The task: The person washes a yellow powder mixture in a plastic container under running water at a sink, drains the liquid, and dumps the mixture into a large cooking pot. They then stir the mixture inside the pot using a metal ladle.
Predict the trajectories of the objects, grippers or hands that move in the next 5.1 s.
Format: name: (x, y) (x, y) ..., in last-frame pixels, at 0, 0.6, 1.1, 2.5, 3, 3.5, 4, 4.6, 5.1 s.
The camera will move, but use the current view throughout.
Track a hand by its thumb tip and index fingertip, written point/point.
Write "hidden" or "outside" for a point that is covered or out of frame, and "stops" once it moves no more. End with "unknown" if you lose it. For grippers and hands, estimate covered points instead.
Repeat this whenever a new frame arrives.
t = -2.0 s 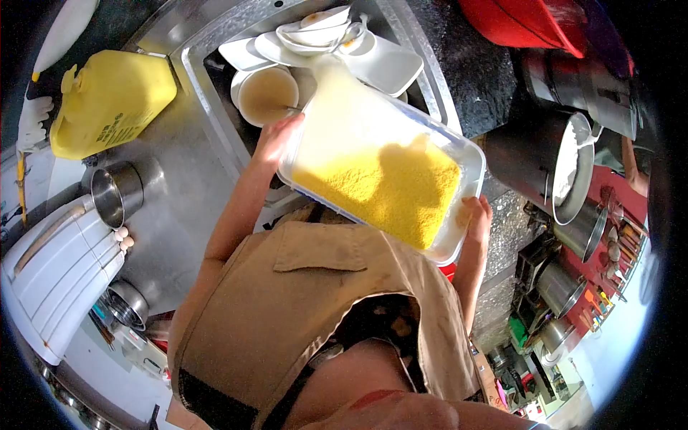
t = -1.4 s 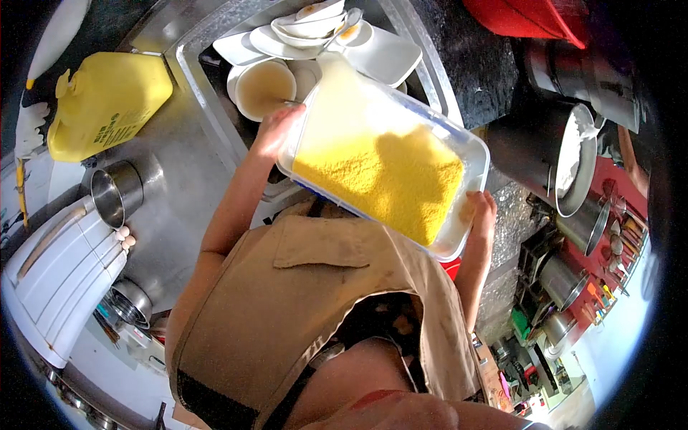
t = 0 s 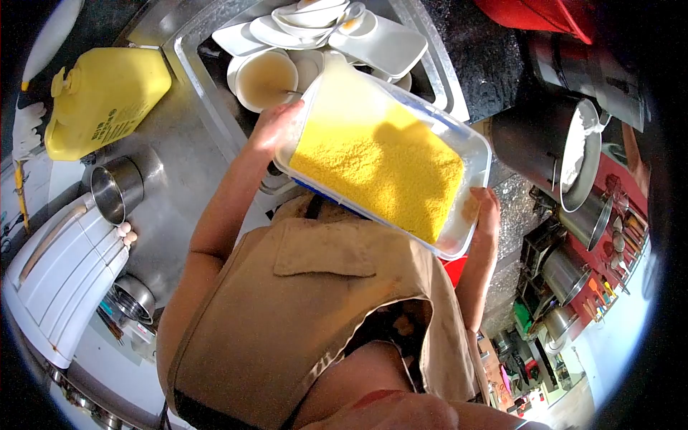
clear plastic container with blue clips: (382, 159) (379, 158) (381, 160) (469, 214) (534, 289) (540, 315) (543, 334) (544, 351) (561, 351)
left hand: (299, 103)/(307, 109) (298, 101)/(306, 111) (298, 102)/(305, 114) (443, 165)/(435, 154) (558, 265)/(558, 259) (560, 302)/(559, 299) (558, 324)/(558, 322) (555, 344)/(555, 343) (571, 342)/(571, 340)
right hand: (476, 190)/(470, 184) (475, 189)/(467, 184) (476, 187)/(468, 185) (487, 243)/(484, 240) (515, 310)/(515, 310) (514, 335)/(515, 335) (525, 348)/(525, 349) (528, 365)/(528, 366) (557, 366)/(557, 365)

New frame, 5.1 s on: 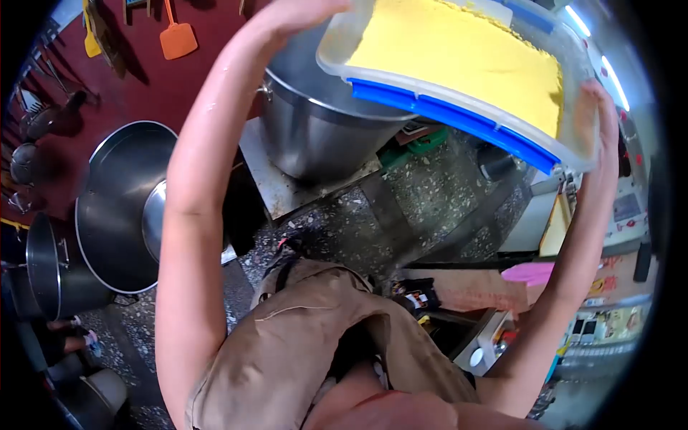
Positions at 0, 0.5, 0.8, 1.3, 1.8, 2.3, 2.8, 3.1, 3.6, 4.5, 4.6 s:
clear plastic container with blue clips: (457, 73) (379, 59) (356, 59) (338, 56) (372, 45) (426, 58) (420, 75) (411, 75) (374, 57) (341, 88) (343, 87)
left hand: (348, 7)/(343, 6) (202, 212)/(203, 211) (254, 256)/(254, 252) (285, 273)/(282, 269) (337, 74)/(333, 51) (372, 51)/(372, 10) (334, 122)/(327, 98) (266, 285)/(264, 284) (271, 300)/(270, 301) (299, 316)/(301, 317) (299, 318)/(301, 318)
right hand: (581, 86)/(572, 79) (410, 17)/(408, 15) (375, 14)/(378, 10) (362, 13)/(369, 7) (398, 8)/(410, 3) (449, 52)/(462, 47) (454, 72)/(465, 71) (450, 78)/(457, 76) (384, 27)/(395, 27) (332, 69)/(336, 65) (335, 70)/(341, 63)

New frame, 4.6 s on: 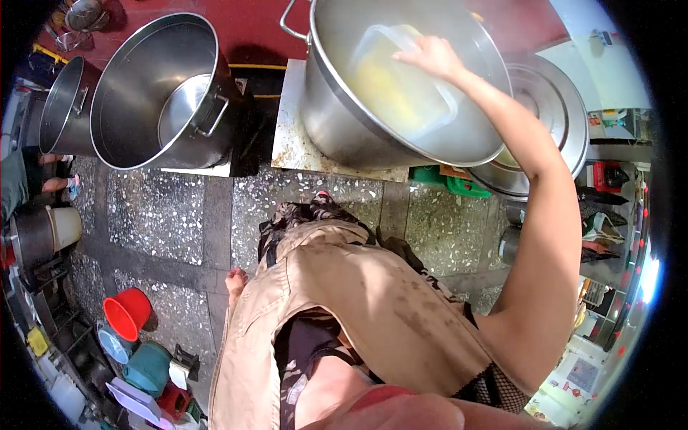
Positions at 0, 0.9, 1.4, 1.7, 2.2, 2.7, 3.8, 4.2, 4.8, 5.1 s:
clear plastic container with blue clips: (401, 80) (481, 69) (435, 55) (413, 63) (418, 65) (462, 70) hidden hidden (444, 68) (412, 66)
left hand: (239, 265)/(241, 267) (237, 229)/(237, 232) (234, 250)/(236, 253) (237, 255)/(239, 257) (237, 255)/(238, 259) (227, 163)/(224, 152) unknown
right hand: (400, 56)/(415, 54) (497, 43)/(531, 60) (431, 32)/(455, 35) (404, 33)/(426, 36) (412, 52)/(433, 50) (495, 64)/(524, 73) unknown

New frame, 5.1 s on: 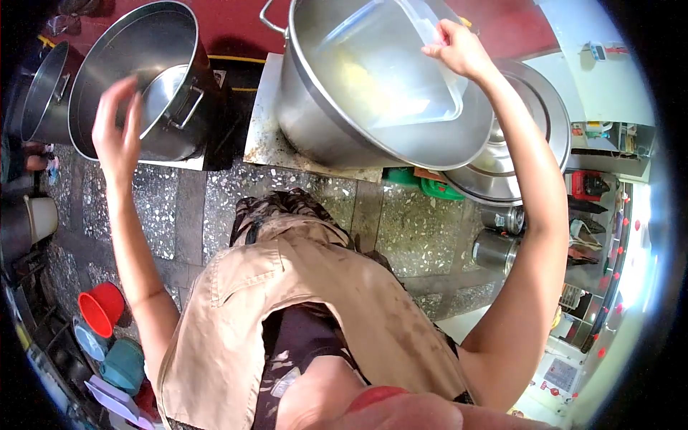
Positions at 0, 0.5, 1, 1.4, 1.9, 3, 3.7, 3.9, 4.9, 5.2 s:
clear plastic container with blue clips: (391, 64) (368, 70) (377, 63) (414, 43) (479, 72) (18, 140) (34, 284) (33, 298) (46, 361) hidden
left hand: (136, 96)/(133, 79) (144, 190)/(141, 179) (150, 198)/(147, 188) (162, 184)/(161, 173) (188, 173)/(189, 160) (70, 307)/(66, 304) (73, 330)/(74, 330) (39, 328)/(39, 329) (63, 387)/(64, 388) unknown
right hand: (428, 48)/(443, 41) (384, 52)/(395, 42) (388, 45)/(400, 31) (457, 41)/(473, 29) (552, 99)/(575, 99) unknown

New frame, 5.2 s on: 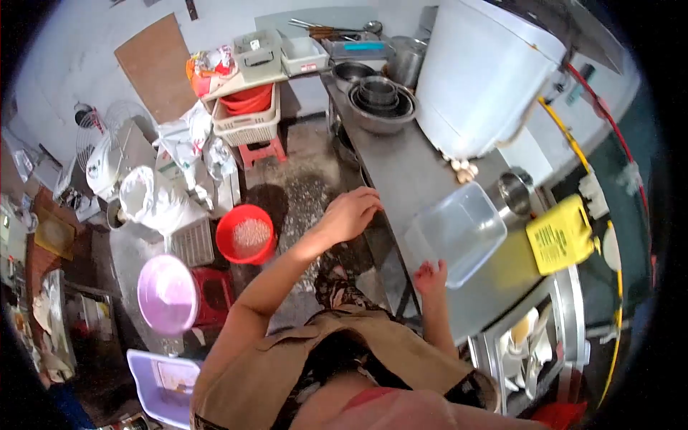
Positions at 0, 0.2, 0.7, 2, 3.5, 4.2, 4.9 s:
long-handled metal ladle: (342, 29) (342, 29) (340, 19) (343, 20) outside hidden hidden
left hand: (374, 211)/(379, 204) (348, 123)/(350, 120) (319, 26)/(317, 25) (330, 25)/(330, 19) outside unknown
right hand: (441, 259)/(431, 262) (436, 236)/(427, 237) (400, 216)/(393, 207) (362, 139)/(359, 138) outside unknown

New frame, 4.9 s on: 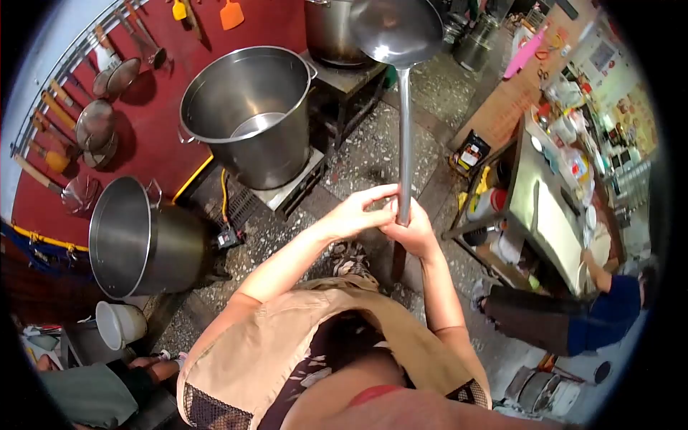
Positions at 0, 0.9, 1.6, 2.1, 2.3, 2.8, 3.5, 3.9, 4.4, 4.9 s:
long-handled metal ladle: (404, 124) outside outside (369, 0) (359, 3) outside outside outside (359, 1) outside
left hand: (395, 214)/(402, 187) outside (359, 17)/(355, 14) (361, 29)/(357, 28) (361, 25)/(357, 25) (362, 7)/(359, 7) (355, 17)/(351, 17) (353, 17)/(349, 17) (354, 21)/(350, 21) (352, 31)/(348, 31)
right hand: (382, 225)/(389, 208) outside outside outside outside outside outside outside outside outside

